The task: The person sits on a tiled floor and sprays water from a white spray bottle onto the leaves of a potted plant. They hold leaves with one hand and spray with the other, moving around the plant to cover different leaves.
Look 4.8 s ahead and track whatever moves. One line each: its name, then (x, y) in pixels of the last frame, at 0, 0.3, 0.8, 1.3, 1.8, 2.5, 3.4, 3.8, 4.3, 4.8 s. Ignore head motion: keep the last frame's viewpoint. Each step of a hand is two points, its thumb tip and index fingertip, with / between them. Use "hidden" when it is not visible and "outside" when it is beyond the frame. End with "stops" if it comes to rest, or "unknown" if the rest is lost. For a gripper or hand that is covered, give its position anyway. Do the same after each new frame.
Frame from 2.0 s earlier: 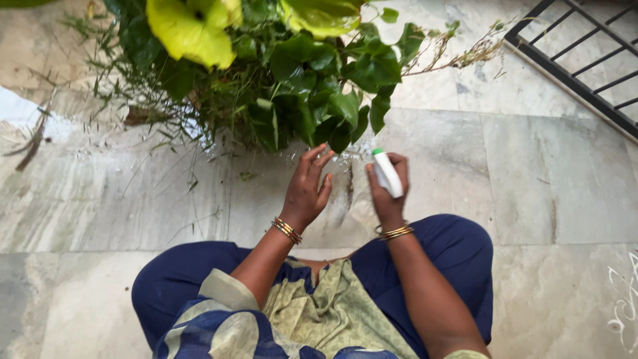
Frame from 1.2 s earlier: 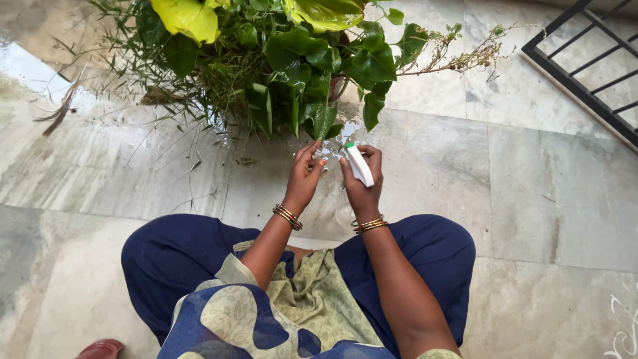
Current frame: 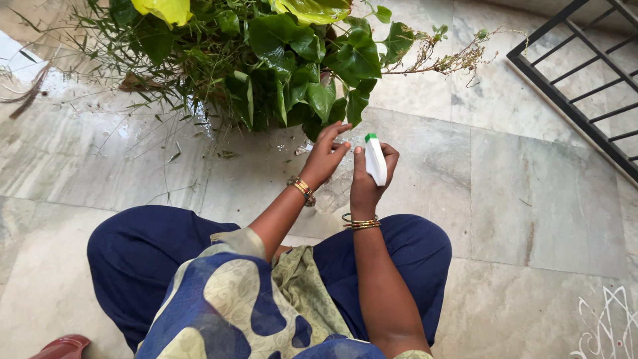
white spray bottle with green nozzle: (375, 162) (377, 161) (372, 158) (365, 160) (360, 161) (357, 159) (346, 166) (352, 172) (351, 180) (329, 211)
left hand: (349, 143)/(351, 124) (358, 142)/(351, 119) (337, 130)/(332, 111) (330, 130)/(326, 113) (314, 141)/(311, 127) (329, 141)/(326, 122) (301, 152)/(297, 131) (220, 62)/(161, 20) (216, 82)/(213, 54) (207, 125)/(223, 108)
right hand: (358, 149)/(374, 147) (360, 147)/(376, 145) (355, 146)/(372, 146) (349, 149)/(366, 149) (343, 151)/(360, 147) (340, 150)/(358, 150) (327, 159)/(341, 149) (332, 164)/(348, 152) (331, 171)/(347, 161) (309, 200)/(326, 186)

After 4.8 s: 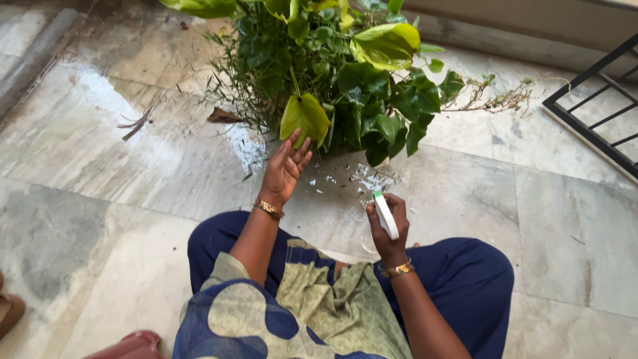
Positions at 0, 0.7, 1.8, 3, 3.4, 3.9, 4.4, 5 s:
white spray bottle with green nozzle: (386, 216) (324, 181) (323, 193) (329, 202) (330, 201) (326, 201) (328, 197) (344, 196)
left hand: (286, 143)/(297, 132) (276, 150)/(285, 131) (280, 151)/(275, 128) (276, 152)/(267, 129) (275, 152)/(268, 129) unknown
right hand: (368, 206)/(383, 195) (307, 172)/(321, 159) (306, 183)/(321, 173) (312, 188)/(326, 182) (313, 190)/(329, 183) (310, 192)/(325, 183) (311, 188)/(324, 179) (325, 186)/(339, 179)

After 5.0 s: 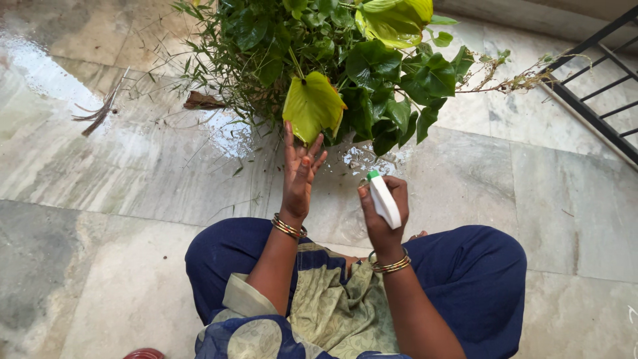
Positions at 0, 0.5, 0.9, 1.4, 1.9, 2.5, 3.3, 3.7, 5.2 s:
white spray bottle with green nozzle: (384, 200) (416, 177) (385, 194) (377, 197) (378, 196) (396, 190) (392, 192) (389, 199) (403, 196)
left hand: (306, 159)/(287, 123) (340, 158)/(332, 132) (320, 146)/(313, 139) (357, 163)/(369, 146) (337, 149)/(341, 130) (361, 182)/(371, 163) stops
right hand: (361, 190)/(376, 182) (396, 173)/(406, 166) (368, 190)/(377, 184) (359, 194)/(369, 185) (361, 193)/(369, 185) (379, 183)/(392, 174) (376, 184)/(390, 176) (370, 190)/(387, 181) (385, 184)/(400, 179)

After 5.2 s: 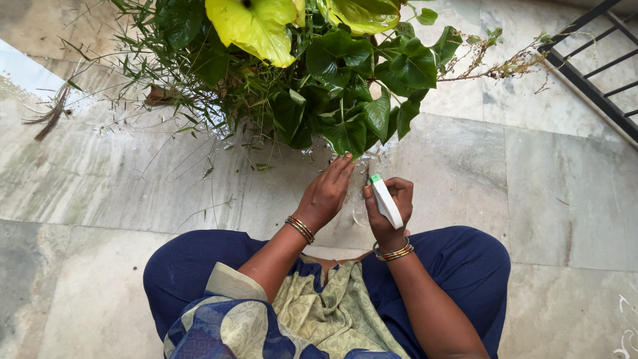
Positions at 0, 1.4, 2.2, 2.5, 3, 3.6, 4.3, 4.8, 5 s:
white spray bottle with green nozzle: (386, 202) (380, 200) (382, 201) (382, 202) (370, 207) stops
left hand: (347, 182)/(351, 163) (346, 180)/(352, 158) (346, 180)/(353, 158) (341, 173)/(343, 151) (321, 155)/(306, 117) (319, 155)/(309, 132) (294, 136)/(275, 124) (297, 139)/(289, 119) (293, 137)/(285, 120)
right hand: (367, 189)/(383, 183) (363, 189)/(379, 184) (364, 189)/(381, 183) (363, 190)/(380, 184) (352, 196)/(369, 188) stops

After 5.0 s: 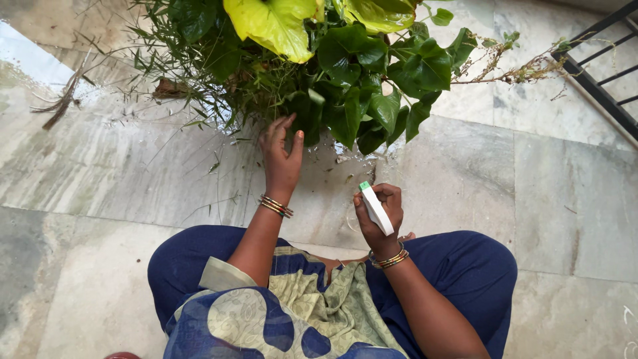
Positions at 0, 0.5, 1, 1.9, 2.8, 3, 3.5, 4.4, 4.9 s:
white spray bottle with green nozzle: (376, 209) (373, 213) (370, 216) (378, 225) (368, 229) (370, 228) (367, 222) (368, 219) (373, 218)
left hand: (302, 134)/(295, 117) (311, 143)/(310, 129) (315, 144)/(309, 125) (319, 148)/(301, 113) (323, 151)/(303, 114) stops
right hand: (356, 199)/(373, 190) (354, 201)/(370, 192) (350, 205)/(366, 195) (357, 209)/(374, 205) (347, 216)/(366, 205) (350, 215)/(368, 206) (347, 210)/(364, 200) (347, 209)/(365, 198) (352, 208)/(370, 197)

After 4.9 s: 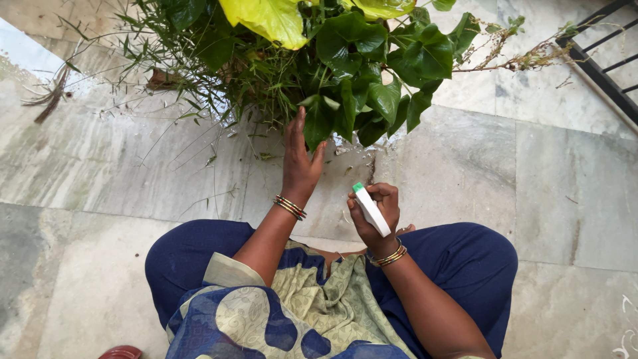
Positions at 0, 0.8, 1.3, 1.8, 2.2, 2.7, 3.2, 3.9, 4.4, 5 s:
white spray bottle with green nozzle: (372, 210) (384, 203) (382, 206) (379, 207) (377, 207) (377, 209) (373, 211) (373, 215) (374, 218) (380, 210)
left hand: (323, 144)/(301, 108) (344, 164)/(320, 125) (342, 147)/(340, 115) (334, 141)/(329, 130) (338, 152)/(326, 118) (337, 154)/(321, 119) (337, 154)/(318, 122) (339, 154)/(320, 120) (340, 155)/(320, 118) (341, 156)/(327, 121)
right hand: (350, 201)/(368, 189) (362, 192)/(380, 183) (360, 195)/(379, 186) (357, 198)/(375, 187) (355, 197)/(373, 186) (357, 196)/(373, 188) (351, 201)/(368, 191) (351, 204)/(367, 194) (353, 205)/(371, 195) (358, 198)/(373, 190)

